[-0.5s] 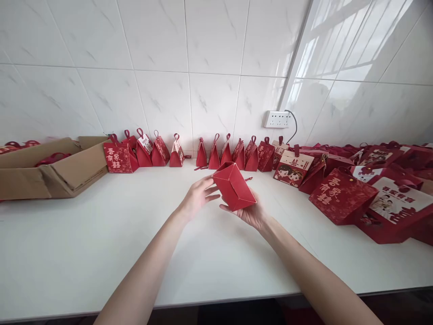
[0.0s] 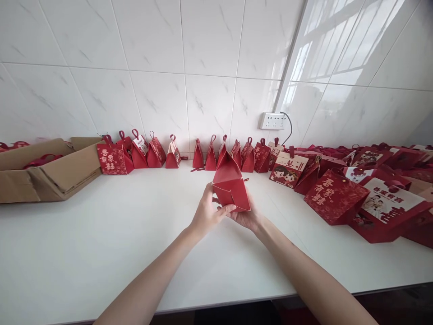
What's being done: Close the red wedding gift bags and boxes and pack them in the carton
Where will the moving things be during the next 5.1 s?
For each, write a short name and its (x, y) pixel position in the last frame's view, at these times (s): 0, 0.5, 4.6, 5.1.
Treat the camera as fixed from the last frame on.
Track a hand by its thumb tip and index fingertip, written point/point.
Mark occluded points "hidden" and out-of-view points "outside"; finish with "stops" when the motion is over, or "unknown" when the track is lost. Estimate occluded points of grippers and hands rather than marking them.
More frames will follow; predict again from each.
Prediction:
right hand: (238, 182)/(223, 187) (245, 181)/(231, 183) unknown

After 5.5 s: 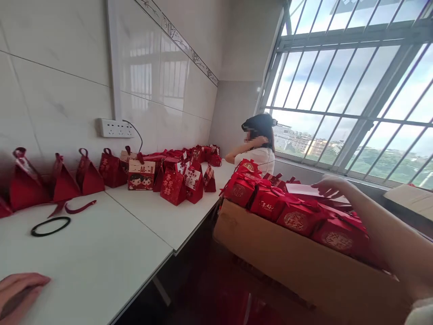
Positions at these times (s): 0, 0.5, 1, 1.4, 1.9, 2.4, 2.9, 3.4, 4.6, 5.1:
red floral gift box with red strap: (173, 186) (173, 186) (171, 195) (52, 250) outside outside outside outside outside outside
right hand: (307, 175)/(315, 181) (176, 185)/(178, 186) (173, 184)/(174, 187) (54, 226)/(63, 218) outside outside outside outside outside outside

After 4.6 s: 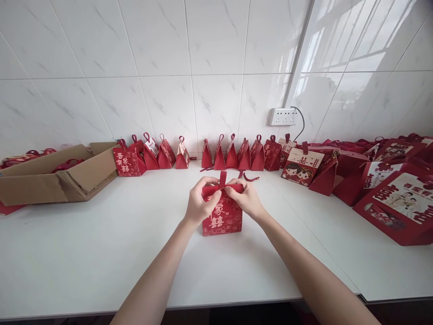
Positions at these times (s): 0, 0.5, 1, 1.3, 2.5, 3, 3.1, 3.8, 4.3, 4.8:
left hand: (219, 189)/(219, 185) (218, 190)/(218, 185) (221, 189)/(219, 189) (220, 189)/(219, 190) (220, 188)/(220, 191) (219, 188)/(220, 191) (219, 188)/(220, 190) (223, 188)/(223, 190) (225, 190)/(226, 191) (228, 191)/(228, 192)
right hand: (225, 189)/(225, 193) (226, 188)/(224, 190) (227, 189)/(225, 191) (225, 188)/(225, 191) (225, 187)/(226, 189) (226, 187)/(226, 190) (225, 188)/(225, 190) (226, 187)/(225, 179) (226, 182)/(226, 183) (229, 184)/(228, 180)

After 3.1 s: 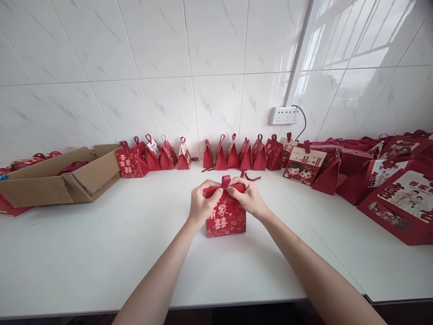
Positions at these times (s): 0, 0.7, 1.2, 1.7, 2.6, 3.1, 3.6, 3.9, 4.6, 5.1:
red floral gift box with red strap: (225, 211) (227, 214) (227, 213) (230, 215) (233, 216) (235, 219) (236, 218) (231, 216) (231, 215) (242, 195)
left hand: (221, 190)/(222, 192) (225, 190)/(225, 192) (227, 191)/(228, 192) (230, 192)/(230, 193) (229, 191)/(229, 195) (233, 196)/(232, 196) (232, 197)/(231, 195) (229, 193)/(228, 196) (221, 191)/(224, 195) (215, 183)/(225, 183)
right hand: (227, 190)/(227, 191) (228, 189)/(226, 180) (227, 183)/(227, 185) (231, 185)/(230, 181) (233, 192)/(232, 196) unknown

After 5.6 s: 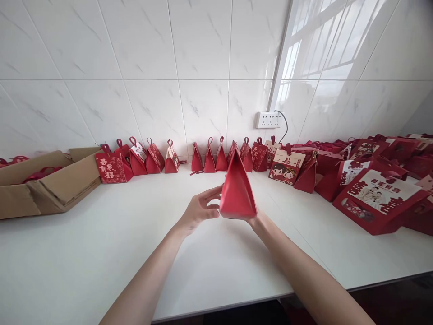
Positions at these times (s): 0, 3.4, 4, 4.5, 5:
left hand: (220, 212)/(226, 188) (211, 207)/(214, 212) (152, 187)/(152, 188) (125, 177)/(115, 177) (120, 174)/(113, 175)

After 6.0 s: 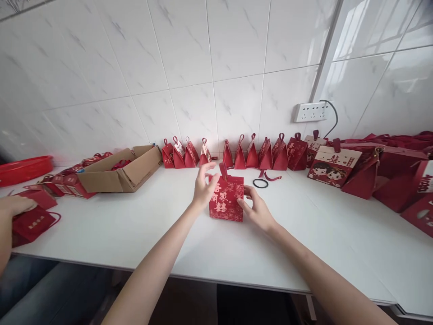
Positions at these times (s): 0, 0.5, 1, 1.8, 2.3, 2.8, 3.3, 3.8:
red floral gift box with red strap: (227, 198) (227, 197) (229, 196) (234, 198) (239, 196) stops
left hand: (217, 175)/(214, 165) (231, 186)/(232, 192) (235, 189)/(236, 194) (236, 189)/(236, 194) (237, 191)/(237, 192) (237, 190)/(237, 192) (237, 192)/(237, 192) (239, 192)/(240, 193)
right hand: (238, 199)/(238, 189) (240, 192)/(242, 181) (244, 195)/(241, 190) (245, 191)/(241, 189) (247, 192)/(242, 189) (244, 192)/(244, 191) (244, 191)/(243, 192) (239, 190)/(240, 186)

